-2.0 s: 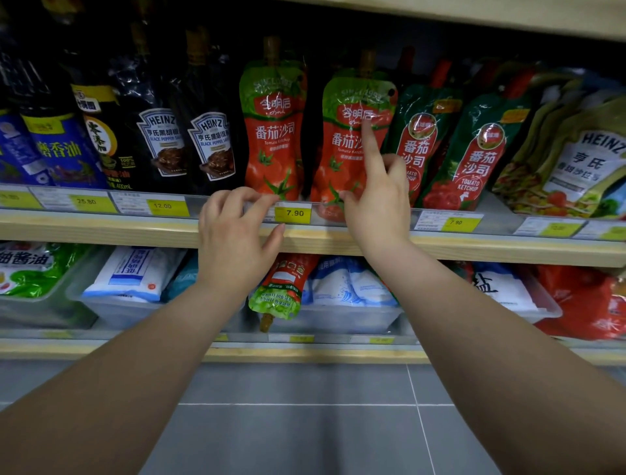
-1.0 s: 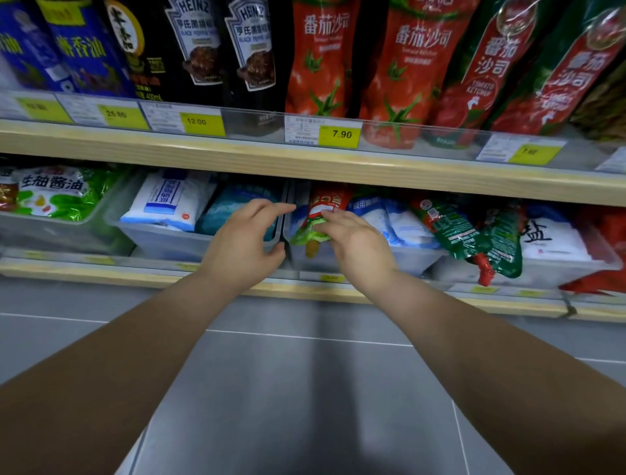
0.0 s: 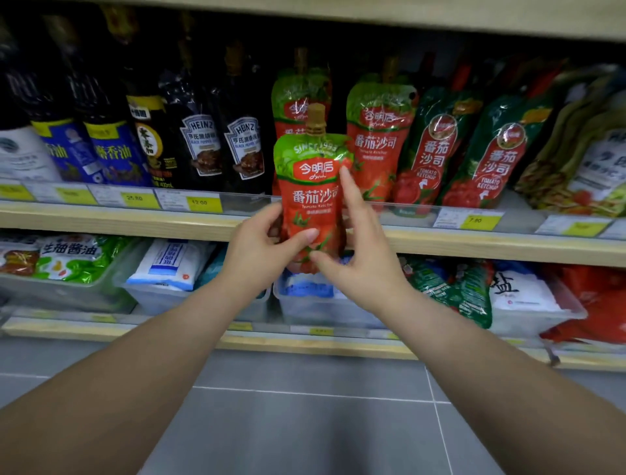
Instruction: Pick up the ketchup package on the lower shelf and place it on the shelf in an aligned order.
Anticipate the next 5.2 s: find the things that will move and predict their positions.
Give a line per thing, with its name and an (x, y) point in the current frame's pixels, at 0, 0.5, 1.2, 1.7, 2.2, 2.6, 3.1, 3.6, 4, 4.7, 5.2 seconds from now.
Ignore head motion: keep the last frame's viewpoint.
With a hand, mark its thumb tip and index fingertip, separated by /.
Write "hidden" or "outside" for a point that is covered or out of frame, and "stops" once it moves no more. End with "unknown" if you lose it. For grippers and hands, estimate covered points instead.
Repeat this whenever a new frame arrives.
red ketchup pouch with gold cap: (313, 196) (312, 131) (309, 123) (308, 122) (305, 137) (307, 136) (294, 141) stops
dark green ketchup pouch with red cap: (427, 278) (427, 278) (427, 278) (427, 278) (427, 278) (427, 278) (427, 278) (429, 278) (463, 273) (545, 237) outside
left hand: (316, 233)/(309, 208) (265, 197)/(255, 169) (256, 215)/(250, 191) (260, 211)/(251, 191) (260, 212)/(253, 191) (266, 229)/(253, 192) (361, 287)/(360, 270) (398, 303)/(404, 281) (433, 294)/(430, 256) (501, 257)/(490, 246) (520, 217)/(523, 186)
right hand: (309, 250)/(344, 165) (287, 198)/(348, 109) (278, 179)/(340, 108) (285, 174)/(335, 103) (293, 181)/(333, 118) (300, 182)/(330, 118) (404, 295)/(409, 269) (442, 306)/(429, 276) (479, 272)/(468, 262) (501, 266)/(580, 205) (539, 223)/outside

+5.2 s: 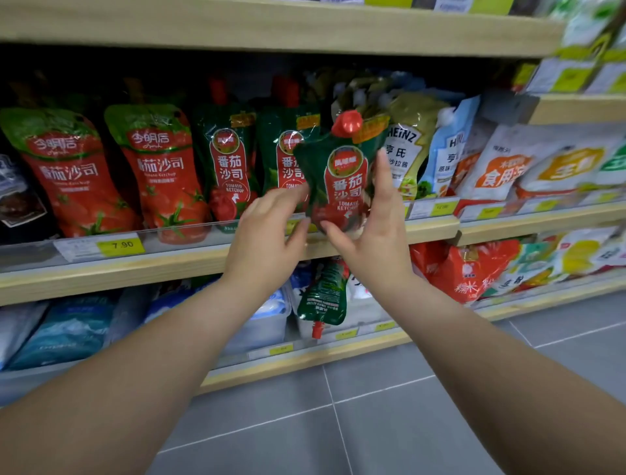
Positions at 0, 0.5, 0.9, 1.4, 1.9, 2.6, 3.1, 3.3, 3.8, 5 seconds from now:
dark green ketchup pouch with red cap: (342, 178) (358, 158) (349, 158) (344, 157) (342, 160) (342, 160) (342, 160) (342, 160) (342, 160) hidden
dark green ketchup pouch with red cap: (326, 292) (326, 292) (326, 292) (326, 292) (326, 292) (325, 287) (328, 274) (324, 270) (353, 207) (355, 159)
left hand: (308, 218)/(307, 189) (281, 235)/(280, 211) (283, 239)/(280, 212) (285, 239)/(280, 211) (285, 252)/(283, 224) (292, 315)/(300, 286) (329, 291)/(317, 262) (327, 275)/(318, 260) (348, 220)/(342, 196) (309, 193)/(253, 158)
right hand: (328, 221)/(386, 154) (337, 193)/(396, 130) (338, 195)/(376, 126) (342, 187)/(359, 121) (339, 197)/(351, 169) (334, 309)/(321, 289) (344, 248)/(334, 243) (340, 228)/(337, 221) (330, 242)/(359, 214) (342, 191)/(383, 132)

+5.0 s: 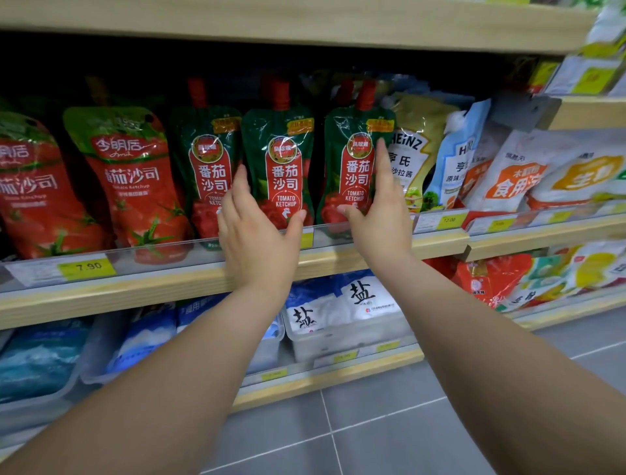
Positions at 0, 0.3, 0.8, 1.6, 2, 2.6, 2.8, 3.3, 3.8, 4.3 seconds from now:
red ketchup pouch with gold cap: (34, 188) (34, 188) (34, 188) (34, 188) (34, 188) (34, 188) (45, 178) (55, 179) stops
dark green ketchup pouch with red cap: (354, 168) (360, 165) (369, 159) (370, 165) stops
dark green ketchup pouch with red cap: (281, 166) (283, 165) (298, 166) (302, 166) (303, 164) (308, 170) stops
dark green ketchup pouch with red cap: (208, 171) (208, 171) (211, 163) (227, 164) (232, 164) (235, 171) stops
left hand: (303, 207)/(239, 167) (307, 203)/(249, 157) (285, 210)/(237, 170) (254, 197)/(187, 155) (262, 201)/(195, 148) (128, 209)/(54, 163) (85, 208)/outside (91, 217)/outside (99, 223)/outside (86, 229)/outside
right hand: (340, 203)/(386, 138) (350, 203)/(389, 138) (326, 202)/(366, 159) (284, 208)/(317, 150) (287, 208)/(319, 150) (175, 219)/(186, 170) (122, 229)/(139, 157) (129, 222)/(144, 141) stops

